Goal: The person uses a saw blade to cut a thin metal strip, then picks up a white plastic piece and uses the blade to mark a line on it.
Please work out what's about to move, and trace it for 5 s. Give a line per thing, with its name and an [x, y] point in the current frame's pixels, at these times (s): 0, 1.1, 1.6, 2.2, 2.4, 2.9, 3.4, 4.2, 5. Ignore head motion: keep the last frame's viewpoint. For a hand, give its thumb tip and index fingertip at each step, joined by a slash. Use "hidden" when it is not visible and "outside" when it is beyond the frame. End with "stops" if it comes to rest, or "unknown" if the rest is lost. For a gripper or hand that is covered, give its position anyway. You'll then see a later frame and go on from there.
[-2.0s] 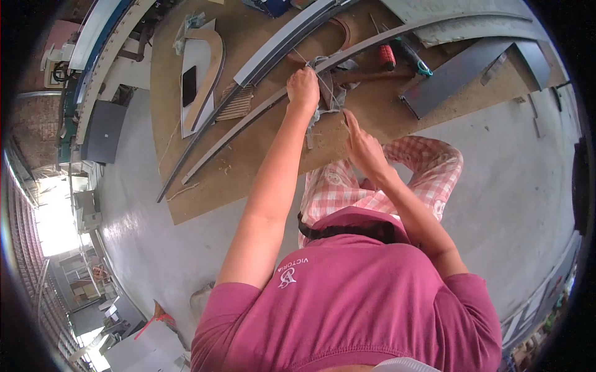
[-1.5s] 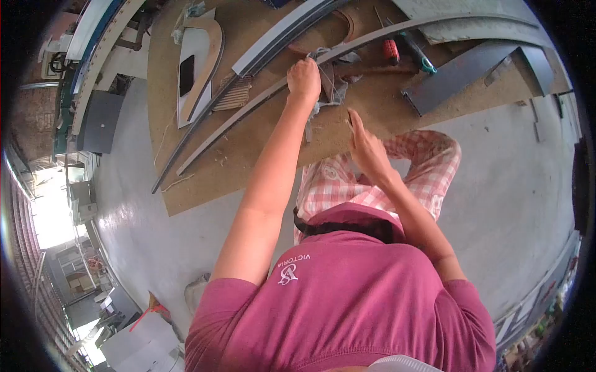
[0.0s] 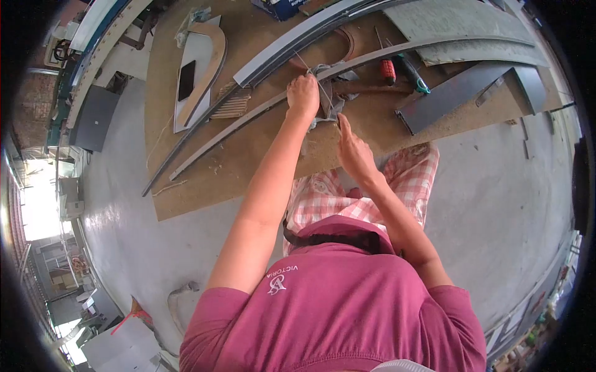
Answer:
thin saw blade with wrapped handle: [326, 96] [330, 107] [329, 103] [331, 110] [330, 111] [336, 122] [337, 129] [334, 129] [327, 108]
right hand: [342, 143]/[345, 117] [345, 154]/[349, 128] [343, 149]/[346, 128] [341, 156]/[342, 151] [341, 153]/[344, 149] [342, 148]/[346, 144] [343, 156]/[347, 153] [340, 152]/[343, 152] [338, 147]/[337, 141]

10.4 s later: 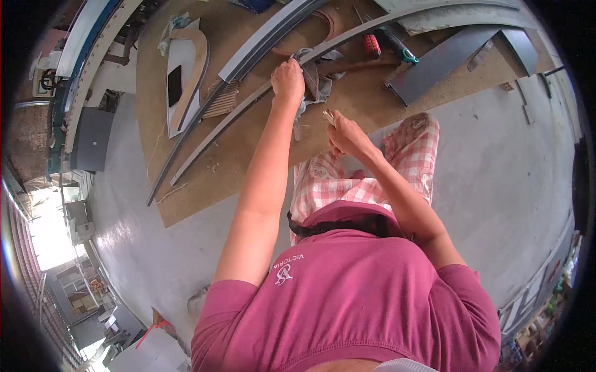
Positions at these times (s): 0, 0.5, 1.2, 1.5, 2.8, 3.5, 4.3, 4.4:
thin saw blade with wrapped handle: [317, 89] [322, 104] [323, 102] [325, 103] [323, 91] [320, 95] [326, 105] [321, 91]
right hand: [330, 128]/[333, 129] [335, 135]/[336, 134] [335, 135]/[337, 134] [336, 137]/[338, 140] [335, 128]/[339, 132] [337, 130]/[336, 133] [338, 136]/[338, 139] [336, 129]/[336, 133]

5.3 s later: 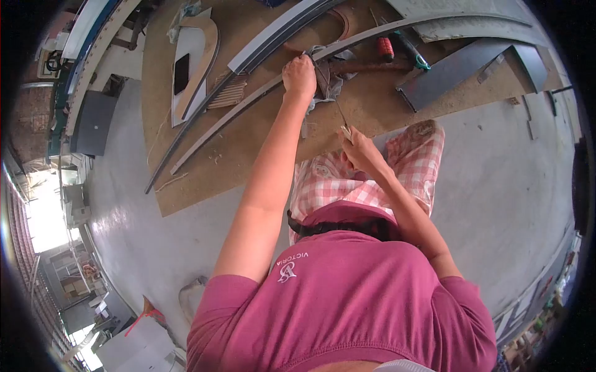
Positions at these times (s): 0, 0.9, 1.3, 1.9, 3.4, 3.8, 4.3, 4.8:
thin saw blade with wrapped handle: [335, 102] [330, 89] [334, 95] [330, 88] [332, 93] [335, 101] [332, 90] [336, 99]

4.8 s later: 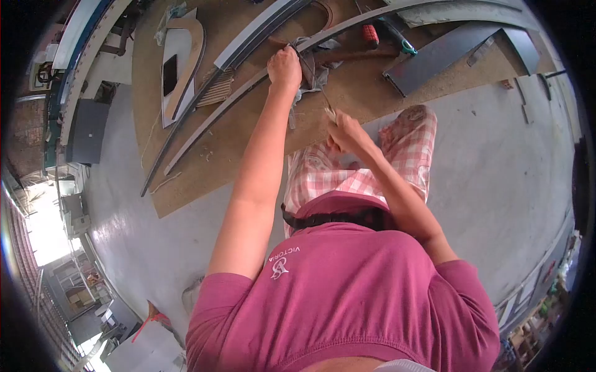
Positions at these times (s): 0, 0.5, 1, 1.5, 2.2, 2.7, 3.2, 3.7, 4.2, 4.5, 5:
thin saw blade with wrapped handle: [321, 88] [320, 85] [317, 81] [322, 90] [324, 94] [316, 81] [322, 90] [310, 75] [315, 86] [312, 81] [313, 79]
right hand: [327, 115]/[333, 124] [326, 115]/[330, 125] [323, 111]/[327, 119] [329, 119]/[334, 130] [326, 116]/[331, 127] [321, 108]/[327, 118] [324, 123]/[326, 127] [316, 115]/[319, 120] stops

